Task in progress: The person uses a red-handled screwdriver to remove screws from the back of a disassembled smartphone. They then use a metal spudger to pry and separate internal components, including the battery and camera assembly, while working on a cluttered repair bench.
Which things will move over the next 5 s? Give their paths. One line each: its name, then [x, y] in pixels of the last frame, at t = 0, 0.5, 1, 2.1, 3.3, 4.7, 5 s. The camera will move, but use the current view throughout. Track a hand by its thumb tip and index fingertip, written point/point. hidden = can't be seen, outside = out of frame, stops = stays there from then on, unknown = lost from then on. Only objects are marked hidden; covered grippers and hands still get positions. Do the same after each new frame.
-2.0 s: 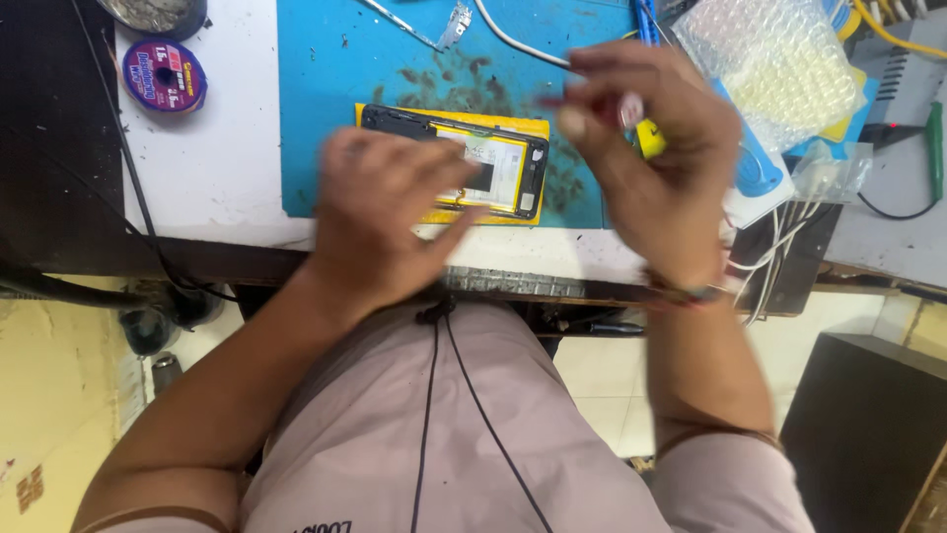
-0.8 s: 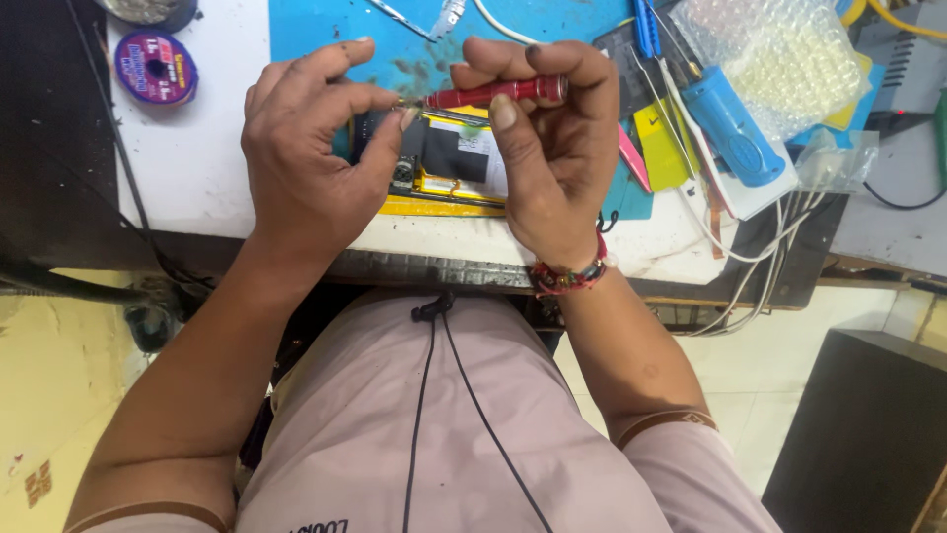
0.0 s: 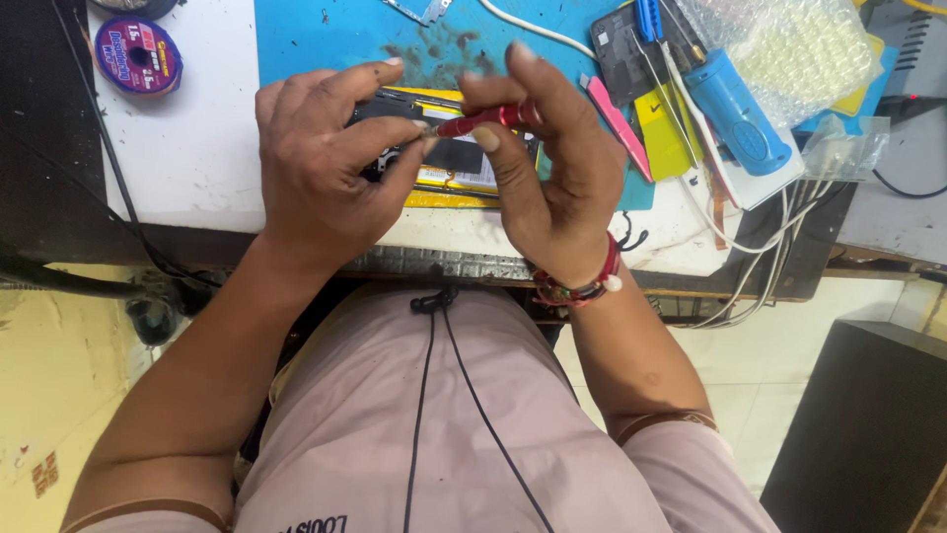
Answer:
red-handled screwdriver: [485, 120] [483, 169] hidden hidden [368, 13] [438, 90] [472, 95]
opened black smartphone: [447, 144] [473, 143] [477, 143] [478, 137] [467, 138] stops
left hand: [429, 151]/[416, 124] [458, 198]/[408, 68] [466, 195]/[411, 69] [470, 185]/[417, 65] [408, 138]/outside [365, 123]/[365, 120] [435, 202]/[369, 48]
right hand: [490, 135]/[524, 69] [494, 178]/[500, 140] [468, 183]/[457, 156] [479, 188]/[492, 171] outside [431, 95]/[462, 20] [467, 104]/[488, 35]

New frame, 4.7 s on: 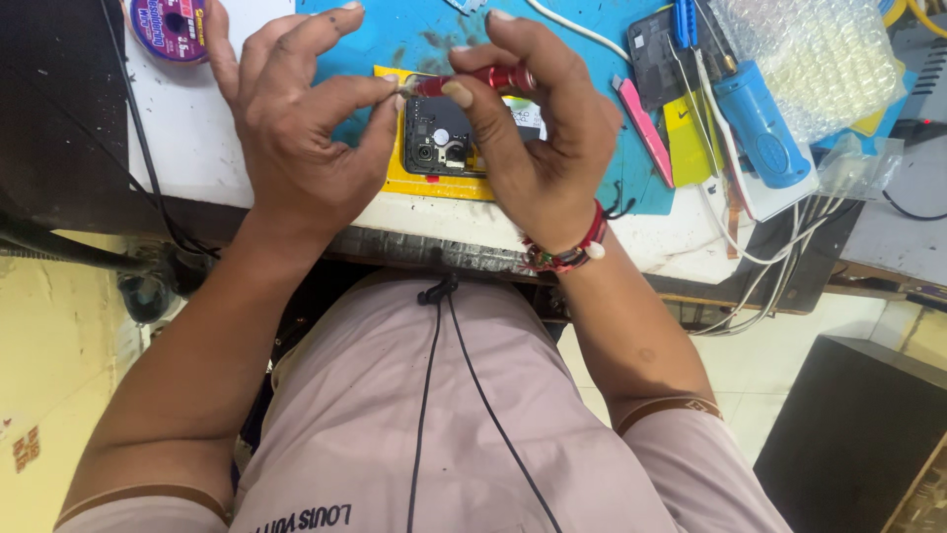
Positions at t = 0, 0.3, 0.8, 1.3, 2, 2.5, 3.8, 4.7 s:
red-handled screwdriver: [471, 81] [506, 89] [457, 145] hidden hidden [491, 101] [488, 58] [483, 67]
left hand: [388, 108]/[388, 105] [451, 194]/[401, 33] [456, 187]/[411, 36] [447, 173]/[417, 30] [457, 179]/[418, 31] [465, 187]/[420, 35] [391, 107]/[388, 98] [462, 197]/[396, 30]
right hand: [461, 85]/[504, 13] [499, 97]/[530, 30] [460, 152]/[453, 107] [421, 158]/[466, 152] [463, 136]/[481, 127] [461, 123]/[488, 96] [493, 61]/[532, 4] [479, 72]/[476, 18]

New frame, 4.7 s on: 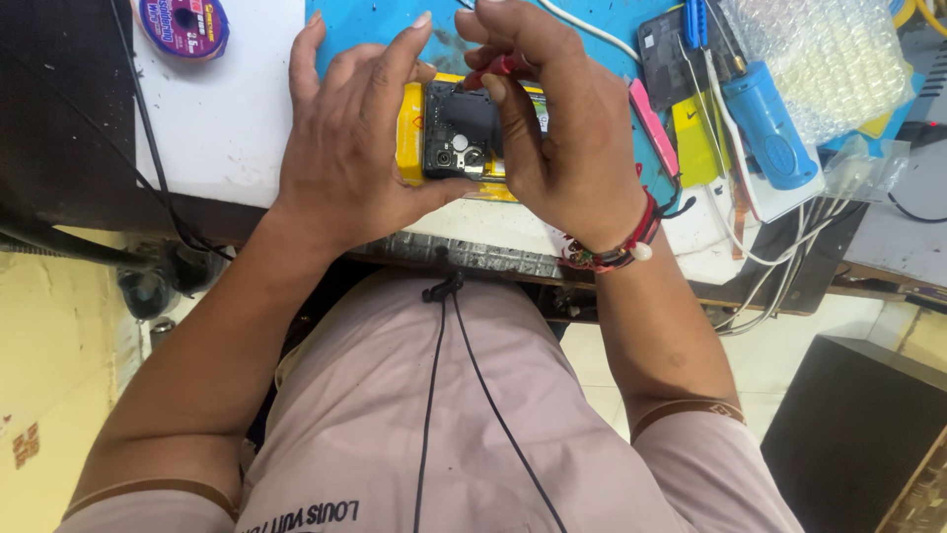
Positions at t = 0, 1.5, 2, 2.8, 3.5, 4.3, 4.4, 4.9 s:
red-handled screwdriver: [497, 68] hidden [628, 25] [573, 102] [532, 124] [536, 121] [536, 122] [526, 126]
left hand: [471, 196]/[410, 30] [465, 187]/[415, 29] [471, 191]/[411, 33] [466, 145]/[454, 114] [449, 135]/[451, 123] [488, 191]/[465, 45] stops
right hand: [493, 73]/[493, 20] [467, 70]/[504, 37] [599, 23]/[614, 8] [584, 112]/[640, 57] [524, 122]/[571, 67] [536, 127]/[555, 82] [532, 124]/[550, 79] [513, 140]/[582, 140]

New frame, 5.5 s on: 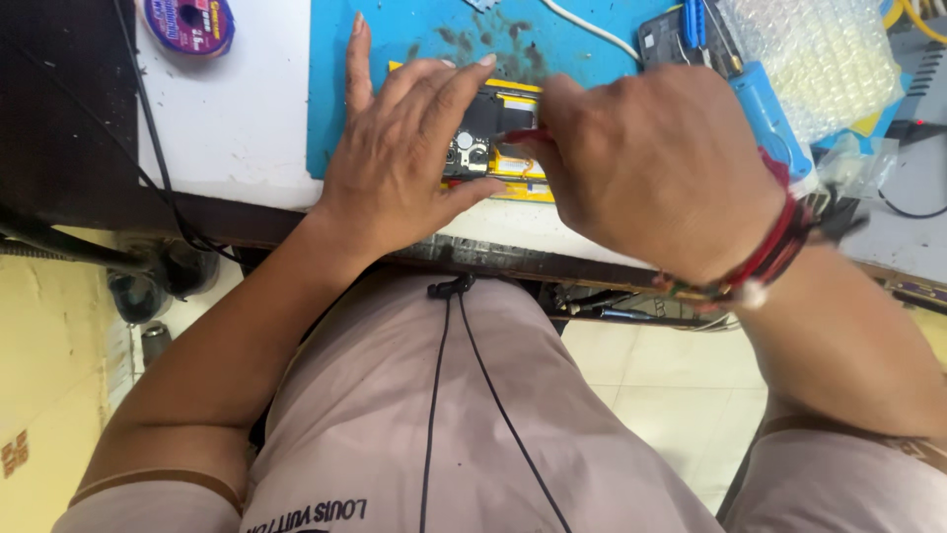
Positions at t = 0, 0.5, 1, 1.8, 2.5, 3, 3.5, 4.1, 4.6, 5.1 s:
red-handled screwdriver: [527, 138] [551, 1] outside [533, 75] [520, 97] [548, 76] [552, 77] hidden hidden [719, 34]
left hand: [499, 189]/[484, 57] [399, 91]/[349, 26] [405, 97]/[362, 40] [435, 116]/[423, 108] [456, 139]/[444, 97] [491, 195]/[455, 31] [492, 193]/[456, 33] [488, 191]/[461, 33] [488, 187]/[456, 34] [485, 203]/[462, 45]
right hand: [508, 144]/[562, 136] [512, 14]/[530, 14] outside [537, 76]/[592, 19] [517, 105]/[569, 22] [545, 85]/[580, 30] [529, 88]/[556, 74] [494, 62]/[553, 69] [501, 86]/[547, 78] [662, 22]/[688, 19]

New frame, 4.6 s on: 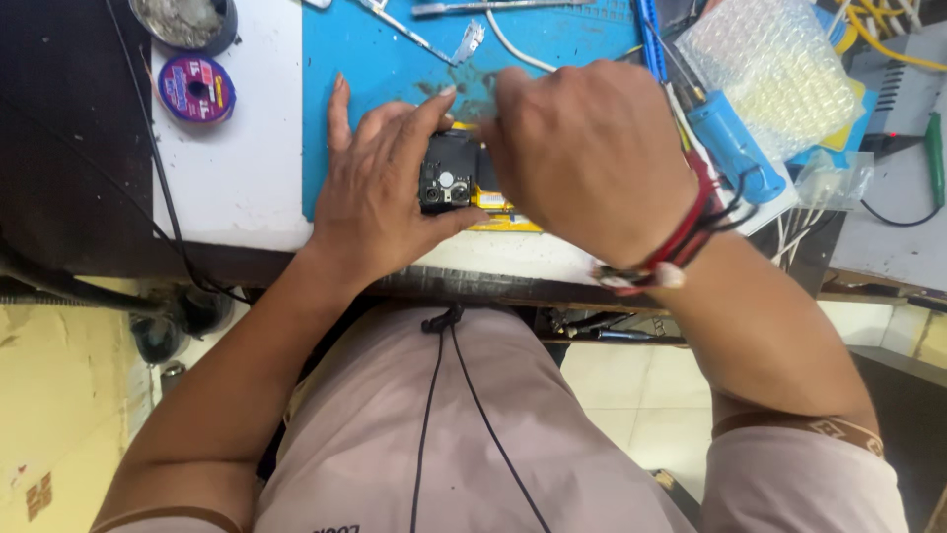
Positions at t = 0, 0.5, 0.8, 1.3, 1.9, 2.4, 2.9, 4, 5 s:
red-handled screwdriver: hidden [683, 75] [668, 125] [632, 143] [582, 183] [576, 190] [695, 154] [632, 184] [608, 180]
left hand: [486, 222]/[446, 89] [484, 236]/[452, 98] [474, 239]/[453, 113] [491, 211]/[477, 159] [492, 199]/[488, 189] [486, 204]/[490, 189] [517, 235]/[501, 180] [514, 236]/[495, 199] [519, 235]/[505, 196]
right hand: [488, 133]/[528, 123] [630, 67]/[654, 63] [672, 125]/[726, 99] [642, 145]/[685, 118] [588, 182]/[632, 155] [579, 191]/[621, 163] [694, 159]/[767, 127] [626, 188]/[670, 161] [599, 188]/[634, 166]

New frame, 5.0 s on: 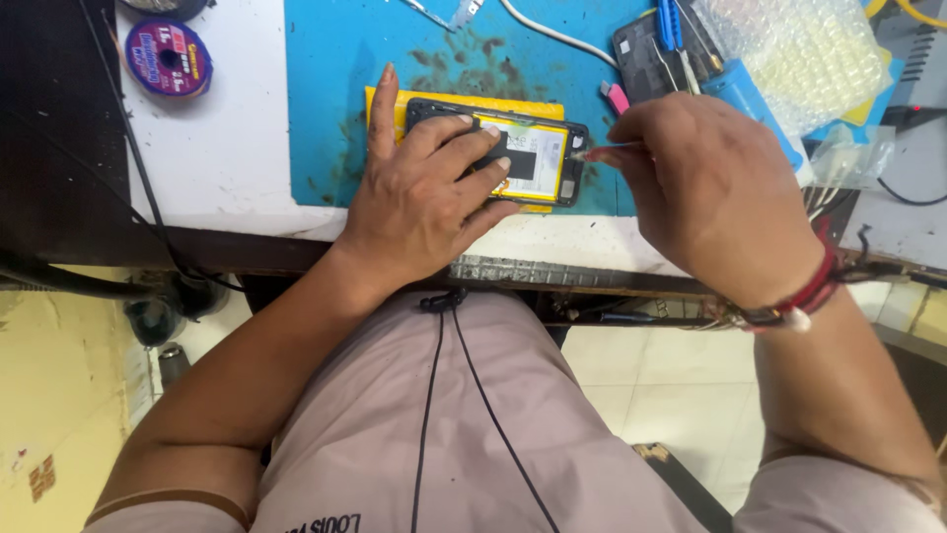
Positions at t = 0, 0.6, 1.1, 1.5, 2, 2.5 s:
red-handled screwdriver: [610, 152] [624, 146] [635, 144] [666, 197] [622, 208] [619, 212]
left hand: [514, 211]/[500, 170] [510, 215]/[496, 173] [510, 212]/[496, 171] [511, 213]/[491, 174] [512, 213]/[492, 174] [526, 232]/[518, 201]
right hand: [600, 161]/[637, 137] [637, 153]/[686, 113] [654, 149]/[717, 114] [679, 210]/[749, 182] [639, 220]/[690, 198] [641, 219]/[697, 193]

